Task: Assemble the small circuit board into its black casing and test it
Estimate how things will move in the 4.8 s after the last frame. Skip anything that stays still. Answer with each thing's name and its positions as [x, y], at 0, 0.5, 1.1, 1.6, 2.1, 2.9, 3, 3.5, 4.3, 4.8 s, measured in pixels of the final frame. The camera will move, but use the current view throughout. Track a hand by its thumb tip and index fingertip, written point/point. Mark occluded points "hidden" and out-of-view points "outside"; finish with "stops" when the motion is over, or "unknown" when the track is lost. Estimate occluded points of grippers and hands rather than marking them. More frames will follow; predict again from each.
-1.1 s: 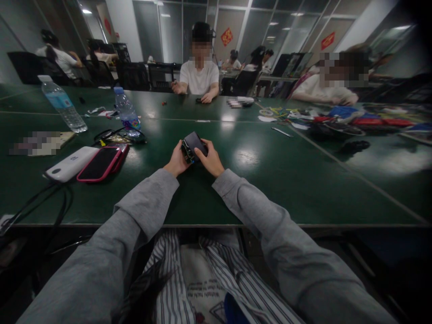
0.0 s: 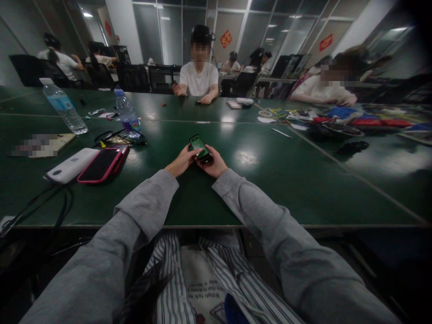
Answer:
small green circuit board with screen: [198, 147] [199, 147] [198, 145] [200, 144] [196, 147] [189, 151] [189, 150] [189, 151] [198, 148] [203, 146]
left hand: [203, 149]/[199, 143] [202, 149]/[196, 140] [199, 146]/[192, 137] [192, 140]/[196, 141] [192, 138]/[202, 140] [180, 138]/[192, 143] [180, 138]/[192, 143] [181, 138]/[193, 142] [181, 134]/[200, 139] [197, 140]/[197, 142]
right hand: [206, 143]/[201, 148] [206, 141]/[198, 149] [205, 139]/[194, 147] [201, 144]/[197, 149] [194, 159]/[196, 142] [212, 142]/[210, 144] [213, 144]/[210, 146] [209, 142]/[208, 146] [195, 152]/[197, 142] [210, 143]/[205, 145]

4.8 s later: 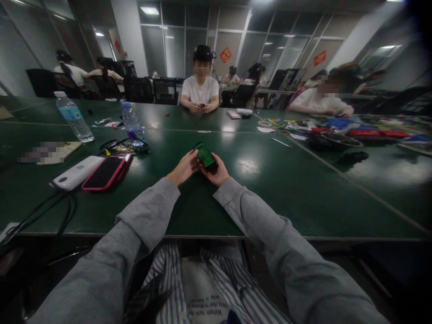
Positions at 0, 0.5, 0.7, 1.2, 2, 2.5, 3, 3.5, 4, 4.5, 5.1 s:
small green circuit board with screen: [205, 156] [203, 156] [202, 156] [200, 156] hidden hidden hidden [189, 159] stops
black plastic casing: [205, 157] [204, 158] [204, 158] [201, 158] [195, 159] [190, 161] [192, 160] [198, 158] [204, 157] stops
left hand: [199, 150]/[199, 151] [204, 160]/[197, 149] [204, 161]/[196, 148] [202, 159]/[198, 151] [185, 147]/[200, 152] [182, 152]/[196, 153] [183, 151]/[196, 153] [180, 150]/[194, 152] stops
right hand: [212, 152]/[206, 155] [210, 154]/[207, 156] [209, 153]/[206, 156] [208, 154]/[204, 156] [194, 161]/[197, 153] [189, 169]/[192, 153] [190, 167]/[194, 151] unknown

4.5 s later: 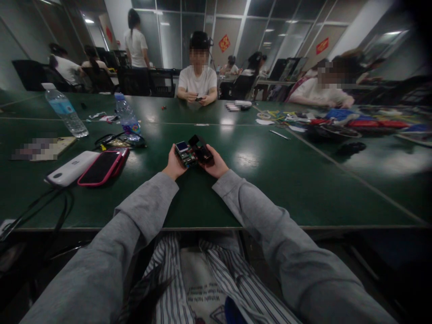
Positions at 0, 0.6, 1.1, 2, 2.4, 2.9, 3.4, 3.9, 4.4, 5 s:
small green circuit board with screen: [185, 153] [185, 153] [185, 153] [186, 153] [186, 152] [187, 153] [186, 153] [184, 156] [187, 155] [200, 148]
left hand: [176, 144]/[190, 144] [176, 143]/[190, 144] [176, 143]/[190, 145] [176, 143]/[190, 146] [177, 143]/[190, 145] [177, 143]/[190, 145] [177, 143]/[191, 144] [177, 144]/[190, 145] [179, 142]/[195, 143] [195, 141]/[198, 147]
right hand: [206, 143]/[199, 148] [206, 143]/[200, 148] [205, 145]/[201, 146] [205, 144]/[200, 146] [205, 144]/[200, 146] [205, 144]/[200, 146] [207, 141]/[207, 141] [195, 151]/[199, 141] [198, 148]/[200, 143] [207, 146]/[201, 148]

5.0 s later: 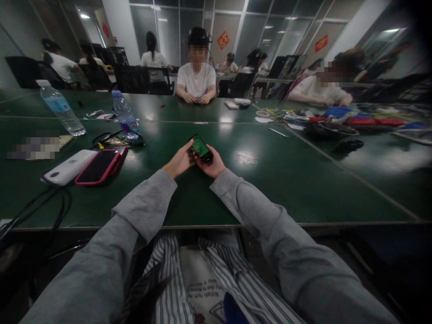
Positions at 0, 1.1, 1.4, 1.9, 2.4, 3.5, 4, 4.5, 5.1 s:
small green circuit board with screen: [199, 147] [196, 147] [195, 148] [190, 150] stops
black plastic casing: [200, 149] [197, 149] [199, 151] [188, 152] [201, 139] [203, 150] stops
left hand: [194, 139]/[197, 145] [198, 149]/[192, 142] [190, 141]/[194, 146] [182, 135]/[197, 143] [178, 138]/[191, 144] [180, 141]/[192, 145] stops
right hand: [205, 144]/[200, 146] [203, 146]/[197, 148] [201, 146]/[200, 147] [186, 160]/[189, 146] [199, 144]/[204, 136] [207, 145]/[205, 147] [207, 145]/[205, 147] unknown

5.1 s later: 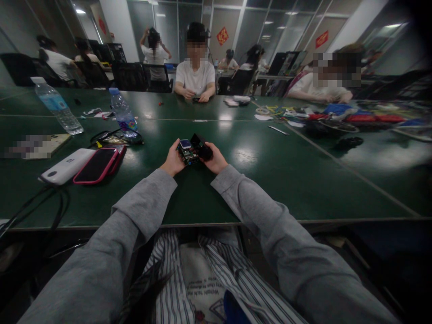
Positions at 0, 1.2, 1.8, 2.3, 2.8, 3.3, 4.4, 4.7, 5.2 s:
small green circuit board with screen: [187, 150] [180, 147] [199, 145] [198, 144] [197, 145] [197, 145] [196, 144] [192, 146] [186, 149]
black plastic casing: [201, 148] [192, 143] [201, 147] [199, 146] [199, 146] [198, 148] [200, 146] [190, 151] [202, 137]
left hand: [180, 139]/[191, 143] [177, 130]/[195, 135] [196, 141]/[195, 143] [200, 147]/[194, 141] [200, 148]/[193, 141] [195, 138]/[190, 141] [187, 134]/[194, 141] [187, 137]/[197, 142] [178, 135]/[190, 142]
right hand: [204, 141]/[202, 145] [192, 148]/[196, 138] [206, 140]/[200, 144] [204, 141]/[199, 146] [204, 142]/[198, 145] [203, 141]/[197, 144] [204, 139]/[201, 143] [186, 158]/[188, 144] [202, 139]/[204, 132]

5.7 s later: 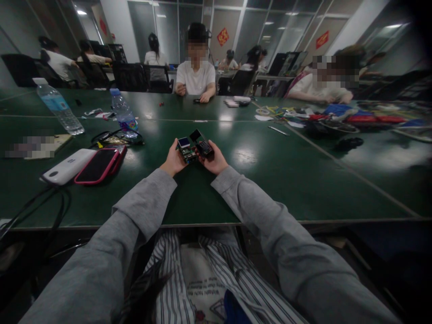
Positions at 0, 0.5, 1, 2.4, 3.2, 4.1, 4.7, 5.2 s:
small green circuit board with screen: [186, 148] [186, 149] [187, 149] [192, 146] [196, 145] [195, 147] [193, 149] hidden
black plastic casing: [201, 144] [201, 144] [200, 146] [202, 146] [197, 147] [197, 149] [196, 152] [190, 152]
left hand: [179, 134]/[191, 143] [178, 136]/[191, 143] [178, 137]/[190, 143] [186, 132]/[196, 142] [198, 144]/[192, 137] [192, 139]/[188, 138] [187, 139]/[192, 142] [185, 138]/[194, 142]

